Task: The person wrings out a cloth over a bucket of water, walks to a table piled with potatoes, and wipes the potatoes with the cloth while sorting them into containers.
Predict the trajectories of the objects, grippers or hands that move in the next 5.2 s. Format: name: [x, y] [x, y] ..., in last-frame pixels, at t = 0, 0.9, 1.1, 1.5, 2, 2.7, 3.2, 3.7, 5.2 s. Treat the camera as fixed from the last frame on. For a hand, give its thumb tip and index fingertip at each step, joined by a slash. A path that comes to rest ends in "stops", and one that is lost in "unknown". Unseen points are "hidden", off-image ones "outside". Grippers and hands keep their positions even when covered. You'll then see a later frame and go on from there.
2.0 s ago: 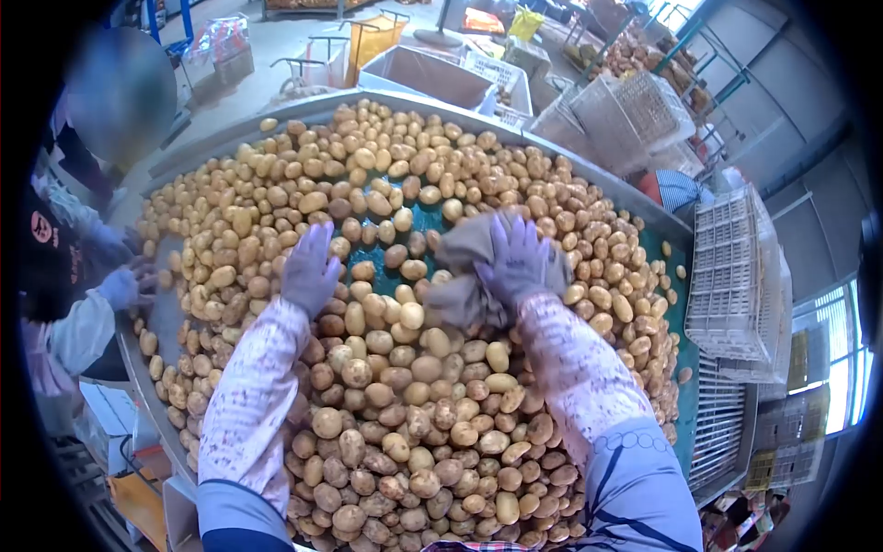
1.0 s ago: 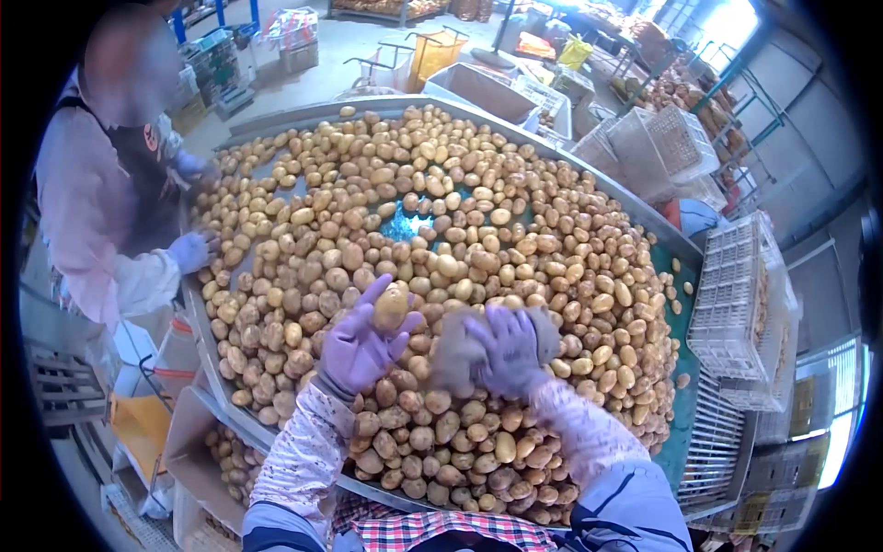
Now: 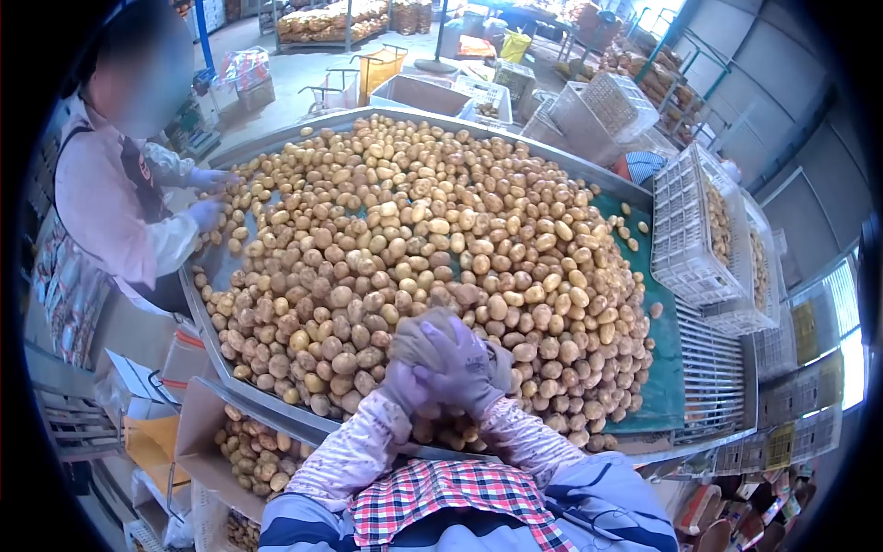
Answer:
grey-brown cloth: [439, 348] [442, 357] [443, 333] [451, 327] [446, 331] [458, 314] [357, 297] [370, 218] [522, 251]
oval yellow potato: [382, 325] [421, 357] [400, 331] [398, 337] [392, 348] hidden hidden hidden hidden
left hand: [432, 355]/[442, 333] [412, 326]/[433, 329] [413, 312]/[433, 318] [391, 311]/[409, 315] [430, 333]/[422, 325] [230, 399]/[222, 389] [358, 336]/[313, 301] [349, 269]/[326, 239] [486, 250]/[493, 209]
right hand: [424, 363]/[433, 327] [441, 342]/[432, 315] [448, 332]/[442, 293] [452, 307]/[441, 281] [434, 325]/[435, 302] [466, 302]/[487, 263] [363, 326]/[359, 282] [384, 255]/[379, 217] [538, 248]/[525, 222]

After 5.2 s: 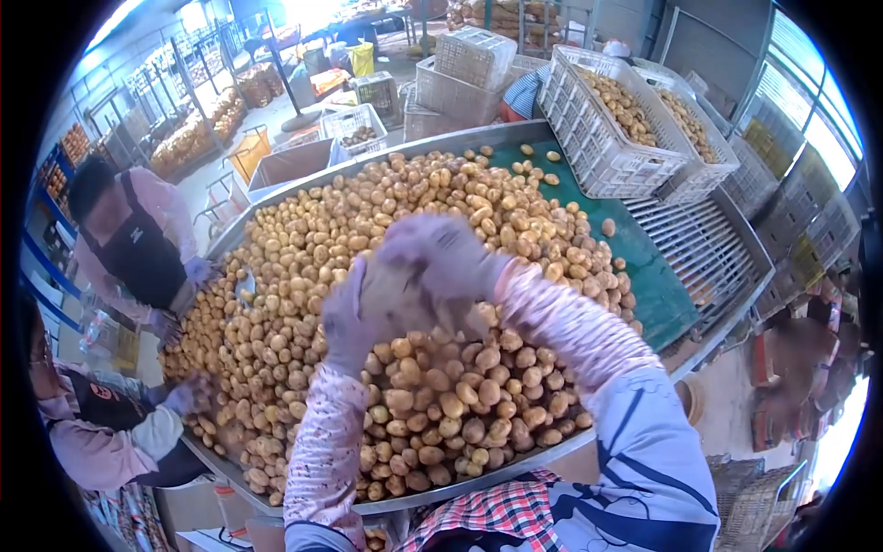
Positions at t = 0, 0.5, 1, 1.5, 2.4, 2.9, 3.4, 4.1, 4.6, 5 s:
grey-brown cloth: [407, 287] [446, 276] [438, 266] [438, 327] [401, 306] [448, 320] [394, 271] [493, 315] [412, 267] [435, 301]
left hand: [379, 303]/[362, 262] [454, 299]/[424, 260] [419, 288]/[409, 269] [439, 367]/[412, 319] [392, 317]/[377, 296] [452, 355]/[418, 312] [384, 275]/[364, 267] [488, 371]/[455, 327] [401, 277]/[375, 253] [417, 345]/[403, 316]
right hand: [416, 278]/[388, 262] [436, 264]/[436, 233] [410, 263]/[414, 243] [441, 329]/[434, 280] [400, 292]/[406, 275] [459, 338]/[441, 300] [382, 261]/[380, 235] [510, 336]/[491, 284] [391, 249]/[388, 224] [430, 303]/[424, 284]

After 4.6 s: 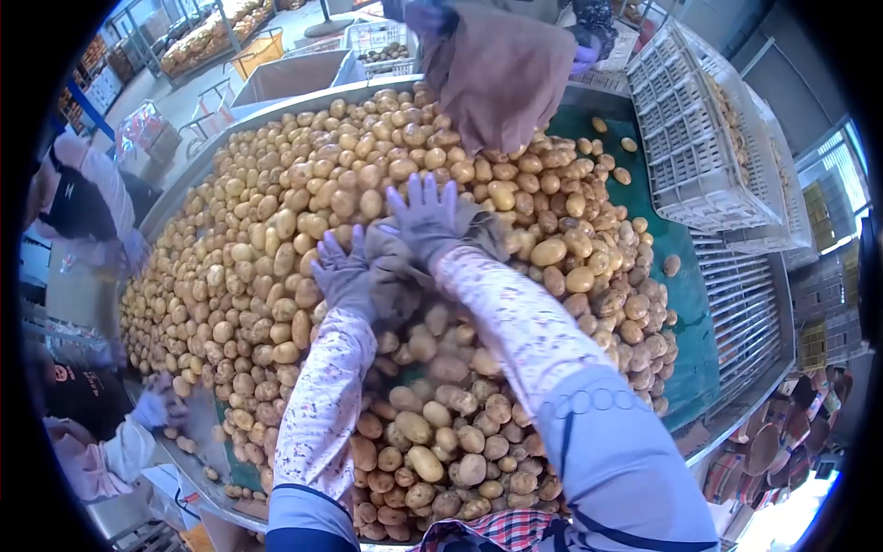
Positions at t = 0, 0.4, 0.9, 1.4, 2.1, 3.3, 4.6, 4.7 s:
grey-brown cloth: [411, 262] [434, 343] [367, 302] [339, 240] [401, 430] [520, 377] [370, 444] [367, 455]
left hand: [393, 273]/[361, 231] [395, 391]/[383, 347] [329, 313]/[311, 274] [330, 273]/[311, 235] [397, 462]/[382, 429] [373, 345]/[367, 320] outside outside
right hand: [385, 229]/[388, 191] [425, 356]/[421, 323] [353, 260]/[336, 202] [336, 251]/[331, 223] [439, 451]/[424, 409] [560, 343]/[585, 311] [364, 451]/[338, 412] [359, 462]/[332, 424]

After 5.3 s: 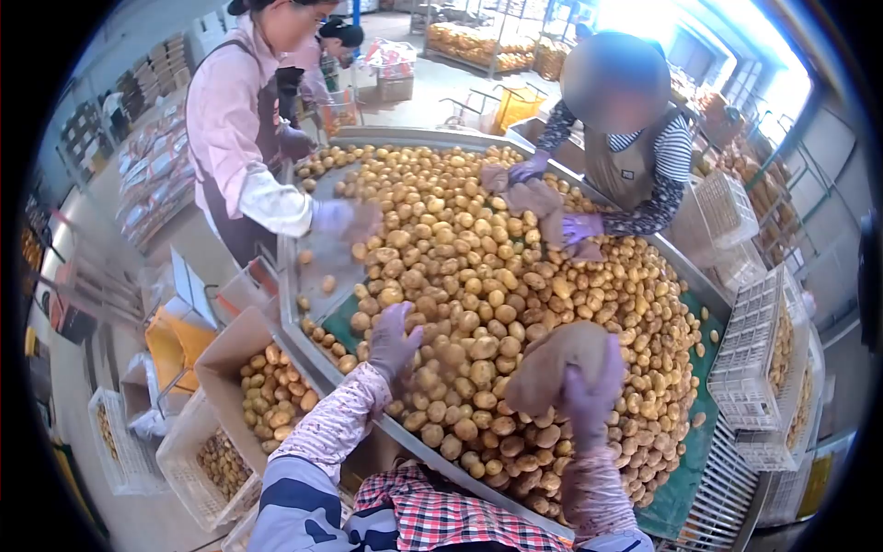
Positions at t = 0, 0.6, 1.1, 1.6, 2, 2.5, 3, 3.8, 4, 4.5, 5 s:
grey-brown cloth: [555, 366] [547, 282] [573, 365] [634, 358] [569, 333] [635, 351] [599, 340] [625, 339] [633, 359] [516, 302] [590, 341]
left hand: [420, 330]/[407, 304] [496, 332]/[496, 288] [539, 374]/[551, 334] [613, 357]/[604, 353] [545, 348]/[534, 346] [608, 374]/[600, 369] [571, 342]/[560, 342] [595, 364]/[596, 358] [615, 379]/[607, 373] [472, 320]/[461, 324] [564, 373]/[560, 368]
right hand: [560, 374]/[595, 341] [525, 281]/[536, 256] [587, 384]/[592, 341] [636, 355]/[664, 333] [569, 321]/[577, 297] [647, 351]/[655, 337] [600, 328]/[622, 314] [646, 341]/[656, 324] [636, 364]/[660, 346] [504, 291]/[526, 269] [604, 342]/[614, 330]

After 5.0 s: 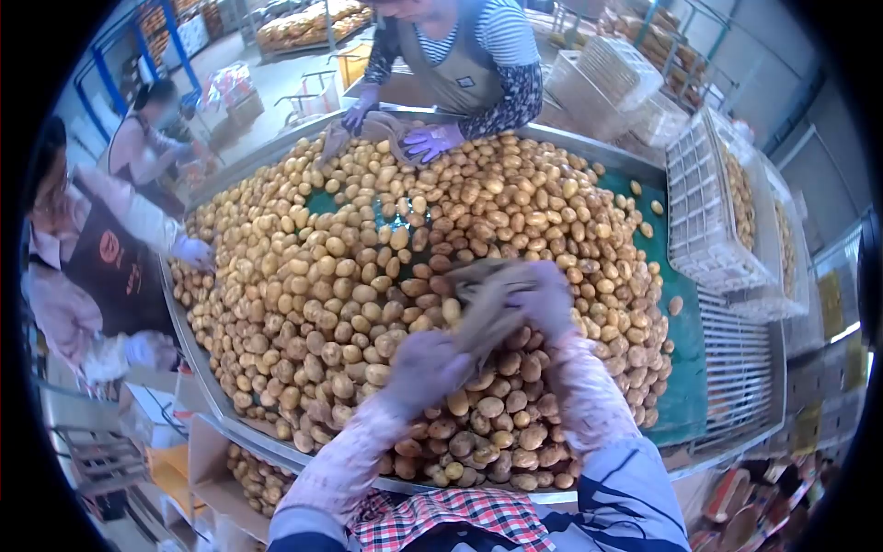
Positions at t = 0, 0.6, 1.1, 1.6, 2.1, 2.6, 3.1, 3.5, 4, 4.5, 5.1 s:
grey-brown cloth: [486, 306] [392, 291] [417, 338] [462, 304] [338, 331] [530, 304] [341, 308] [406, 332] [537, 318] [379, 346] [535, 340]
left hand: [464, 365]/[458, 358] [358, 329]/[348, 333] [408, 396]/[395, 395] [420, 358]/[415, 355] [330, 415]/[321, 420] [509, 347]/[502, 336] [301, 355]/[297, 365] [423, 414]/[413, 418] [511, 370]/[503, 372] [347, 416]/[337, 419] [549, 394]/[545, 387]
right hand: [508, 296]/[516, 275] [397, 267]/[404, 236] [436, 308]/[436, 301] [475, 299]/[493, 267] [319, 335]/[314, 315] [568, 290]/[577, 279] [337, 271]/[343, 248] [410, 330]/[411, 319] [556, 308]/[570, 286] [357, 332]/[352, 313] [604, 339]/[623, 318]

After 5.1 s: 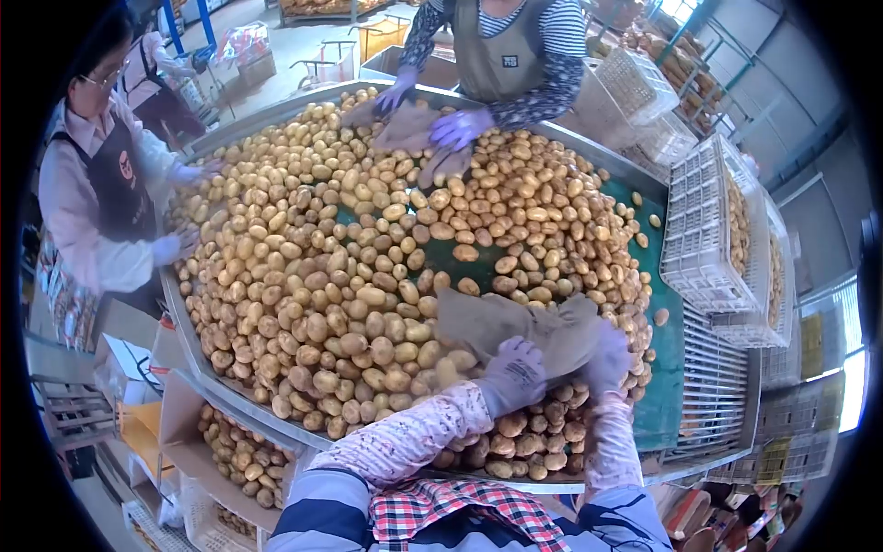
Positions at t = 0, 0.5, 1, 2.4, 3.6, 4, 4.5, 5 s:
grey-brown cloth: [527, 328] [379, 287] [522, 326] [634, 255] [454, 284] [524, 279] [348, 297] [302, 251]
left hand: [536, 382]/[532, 376] [327, 327]/[315, 330] [498, 371]/[494, 360] [600, 288]/[598, 244] [440, 358]/[446, 345] [501, 312]/[504, 293] [313, 356]/[307, 333] [262, 275]/[235, 237]
right hand: [593, 336]/[614, 319] [356, 252]/[362, 242] [562, 317]/[570, 297] [655, 243]/[664, 226] [478, 301]/[488, 281] [553, 257]/[564, 252] [348, 267]/[359, 246] [302, 221]/[319, 172]

